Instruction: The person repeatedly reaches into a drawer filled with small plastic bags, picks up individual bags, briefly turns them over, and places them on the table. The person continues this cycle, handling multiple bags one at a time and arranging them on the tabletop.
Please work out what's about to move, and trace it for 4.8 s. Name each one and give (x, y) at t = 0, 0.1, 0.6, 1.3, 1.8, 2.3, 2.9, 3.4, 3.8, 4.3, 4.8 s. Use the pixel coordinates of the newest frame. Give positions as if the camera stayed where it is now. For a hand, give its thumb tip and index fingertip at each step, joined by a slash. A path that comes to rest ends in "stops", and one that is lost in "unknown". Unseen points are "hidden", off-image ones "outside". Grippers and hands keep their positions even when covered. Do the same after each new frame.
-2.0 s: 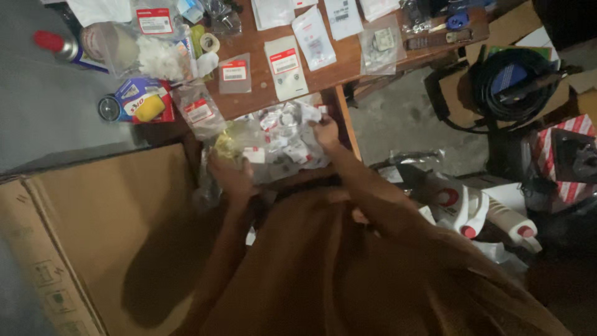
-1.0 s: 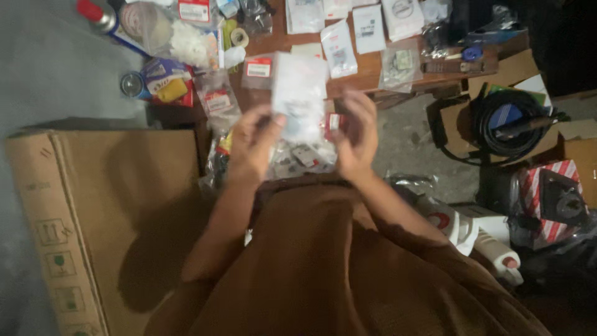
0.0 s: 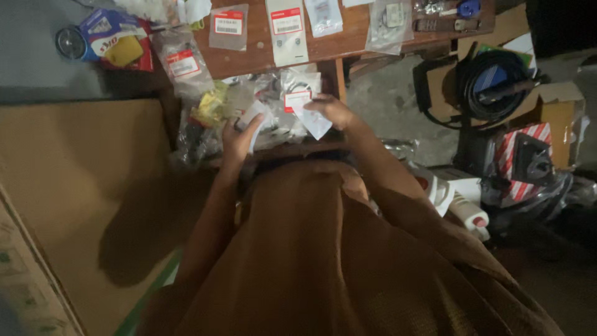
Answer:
white parts packet: (254, 119) (250, 119) (234, 117) (222, 113) stops
white packet with pink print and ring: hidden hidden hidden hidden hidden hidden (313, 90) (336, 90) (320, 78) (341, 46) (384, 10)
white packet with barcode: (314, 121) (317, 126) (307, 134) hidden hidden hidden hidden hidden hidden hidden hidden
clear red-label bag with black seal: (298, 98) (299, 103) (307, 96) (303, 113) (253, 107) (252, 118) (247, 113) (238, 117) hidden hidden hidden
left hand: (258, 117)/(252, 110) (258, 116)/(251, 110) (233, 127)/(206, 113) (292, 127)/(285, 114) (239, 101)/(236, 106) (239, 111)/(236, 110) (234, 104)/(233, 102) (231, 126)/(225, 117) (307, 81)/(307, 75) (321, 81)/(325, 77) (340, 53)/(345, 53)
right hand: (304, 104)/(299, 102) (306, 112)/(302, 107) (307, 129)/(302, 112) (301, 154)/(310, 149) (301, 118)/(301, 107) (301, 113)/(306, 101) (334, 96)/(313, 89) (333, 96)/(332, 93) (329, 82)/(330, 63) (361, 11)/outside outside

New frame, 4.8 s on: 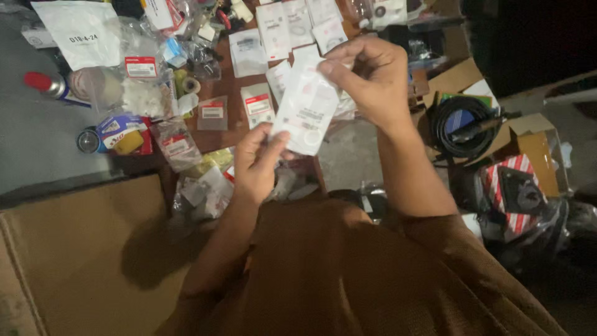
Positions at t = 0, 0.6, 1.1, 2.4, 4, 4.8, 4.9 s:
white packet with pink print and ring: (308, 105) (312, 88) (323, 84) (327, 70) hidden hidden hidden
white packet with barcode: hidden hidden hidden hidden (302, 188) (303, 184) (305, 172)
left hand: (284, 134)/(289, 133) (301, 61)/(299, 57) (306, 62)/(303, 59) (307, 68)/(305, 65) (301, 114)/(298, 111) (254, 180)/(253, 179) (249, 176)/(247, 176)
right hand: (327, 67)/(333, 61) (320, 130)/(316, 116) (327, 124)/(326, 113) (328, 109)/(327, 107) (327, 179)/(324, 180) (314, 188)/(313, 183) (316, 176)/(315, 174)

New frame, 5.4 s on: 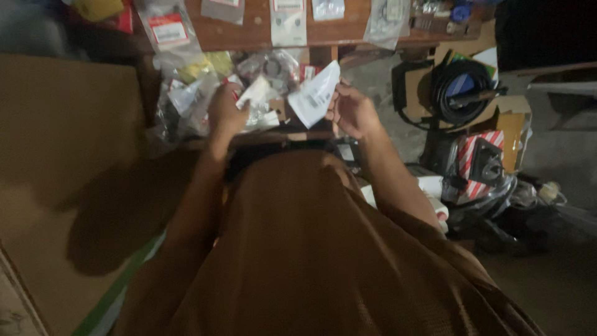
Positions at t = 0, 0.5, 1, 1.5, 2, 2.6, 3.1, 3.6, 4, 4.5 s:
white packet with barcode: (314, 95) (303, 72) (322, 40) (294, 63) (288, 118) (284, 95) (305, 101) stops
clear red-label bag with ring: hidden hidden hidden hidden (278, 68) (271, 68) (265, 93) (263, 104) (296, 120) (317, 132)
left hand: (254, 97)/(242, 85) (292, 87)/(293, 80) (292, 70)/(294, 43) (270, 86)/(268, 71) (247, 121)/(240, 106) (270, 81)/(272, 64) (262, 94)/(262, 90) (262, 101)/(266, 100) (275, 91)/(273, 85) (277, 75)/(274, 70)
right hand: (339, 85)/(328, 79) (333, 56)/(327, 55) (364, 17)/(358, 11) (320, 52)/(319, 50) (302, 114)/(300, 114) (293, 144)/(290, 131) (294, 128)/(293, 120) (278, 101)/(273, 94) (300, 124)/(295, 121) (322, 133)/(319, 133)

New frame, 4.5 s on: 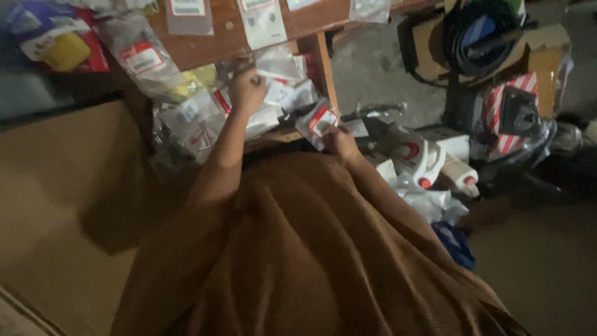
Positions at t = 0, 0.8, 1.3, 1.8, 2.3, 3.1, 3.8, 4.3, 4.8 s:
clear red-label bag with ring: (320, 122) (302, 119) (309, 112) (337, 112) (331, 105) (326, 109) (329, 99) (335, 100) (319, 74)
clear bag with red barcode label: hidden hidden hidden hidden hidden (274, 81) (273, 83) (269, 80) (256, 82)
translucent bag with pale contents: (277, 63) (222, 119) hidden hidden hidden hidden hidden hidden hidden
left hand: (266, 72)/(261, 68) (172, 90)/(226, 76) (241, 91)/(226, 72) (280, 67)/(271, 36) (264, 109)/(252, 99) (268, 90)/(268, 72) (274, 103)/(269, 65) (269, 74)/(268, 71) (256, 83)/(262, 75)
right hand: (325, 123)/(322, 123) (302, 125)/(300, 117) (311, 119)/(312, 109) (341, 120)/(341, 117) (339, 112)/(337, 108) (336, 117)/(331, 113) (328, 110)/(320, 107) (333, 112)/(336, 105) (318, 100)/(327, 89)

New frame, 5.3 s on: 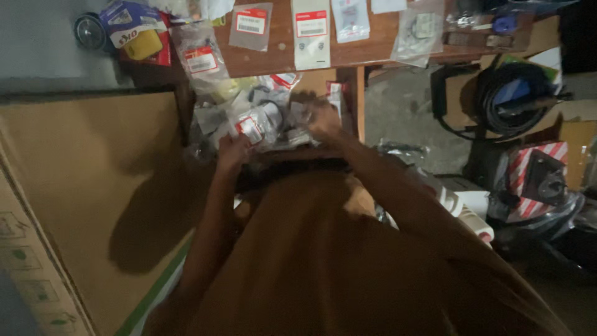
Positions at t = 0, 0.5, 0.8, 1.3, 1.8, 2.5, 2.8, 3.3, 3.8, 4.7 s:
clear red-label bag with ring: (302, 113) (306, 104) (308, 98) (336, 112) (333, 88) (327, 95) (316, 95) (293, 99) (255, 118) (244, 130)
clear bag with red barcode label: (251, 127) (242, 146) (238, 136) (285, 104) (273, 104) (295, 104) (291, 104) hidden hidden hidden
left hand: (250, 135)/(250, 132) (231, 156)/(231, 152) (221, 126)/(235, 126) (242, 85)/(289, 76) (222, 81)/(269, 65) (274, 88)/(297, 82) (269, 83)/(296, 77) (293, 106)/(296, 99) (250, 123)/(251, 120) (240, 135)/(240, 123)
right hand: (294, 121)/(301, 102) (285, 87)/(299, 71) (312, 96)/(311, 92) (352, 108)/(353, 96) (343, 101)/(339, 81) (342, 99)/(338, 95) (332, 100)/(328, 94) (303, 103)/(309, 100) (265, 120)/(265, 113) (274, 26)/(265, 21)

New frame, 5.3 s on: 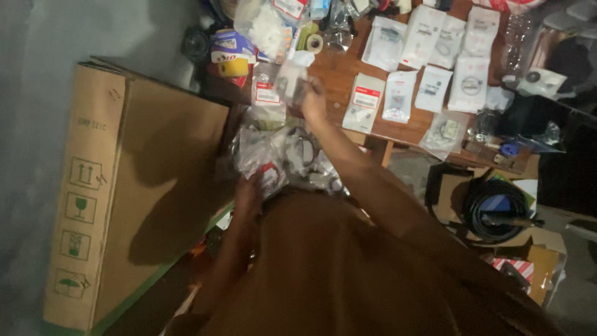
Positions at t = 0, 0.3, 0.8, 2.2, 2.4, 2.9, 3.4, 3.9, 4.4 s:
clear red-label bag with ring: (265, 172) (271, 166) (321, 95) stops
small flat red-label bag: (290, 82) (267, 81) stops
left hand: (260, 169)/(262, 164) (266, 163)/(268, 162) (319, 95)/(317, 81) (299, 149)/(295, 146) (300, 152)/(296, 144) (314, 161)/(314, 144) (286, 143)/(290, 134) (326, 155)/(336, 140) (294, 160)/(295, 150)
right hand: (302, 74)/(298, 70) (268, 97)/(270, 75) (360, 179)/(362, 174) (336, 160)/(364, 137) (338, 162)/(351, 139) (330, 168)/(339, 152) (329, 186)/(331, 179) (320, 201)/(323, 191) (321, 151)/(329, 152)

